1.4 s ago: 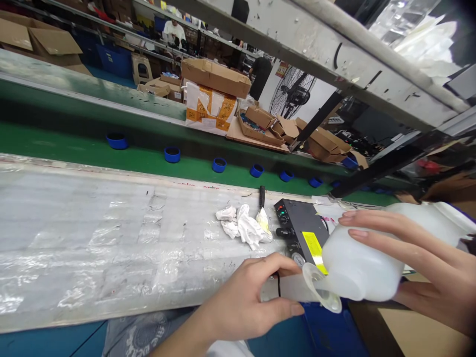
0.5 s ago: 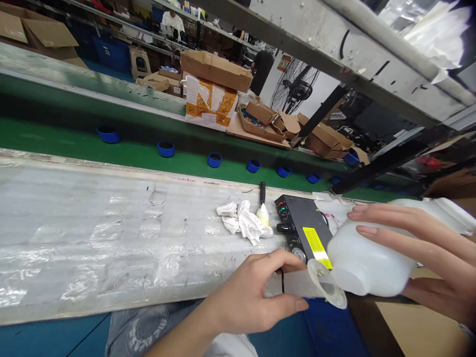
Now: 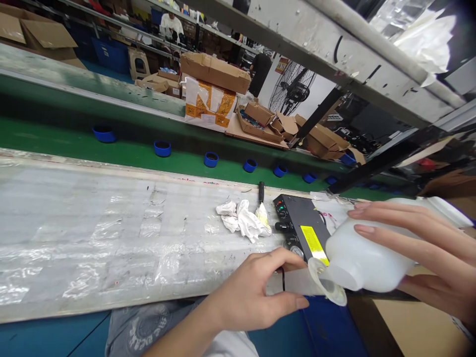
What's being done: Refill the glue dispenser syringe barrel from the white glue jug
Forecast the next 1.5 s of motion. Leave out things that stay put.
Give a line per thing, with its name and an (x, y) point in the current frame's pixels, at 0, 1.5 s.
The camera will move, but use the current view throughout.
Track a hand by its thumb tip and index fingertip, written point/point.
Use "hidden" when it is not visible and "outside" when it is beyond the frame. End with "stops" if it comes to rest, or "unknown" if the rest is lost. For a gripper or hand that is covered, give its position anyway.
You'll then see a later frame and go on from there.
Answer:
right hand: (366, 253)/(354, 231) (385, 260)/(360, 232)

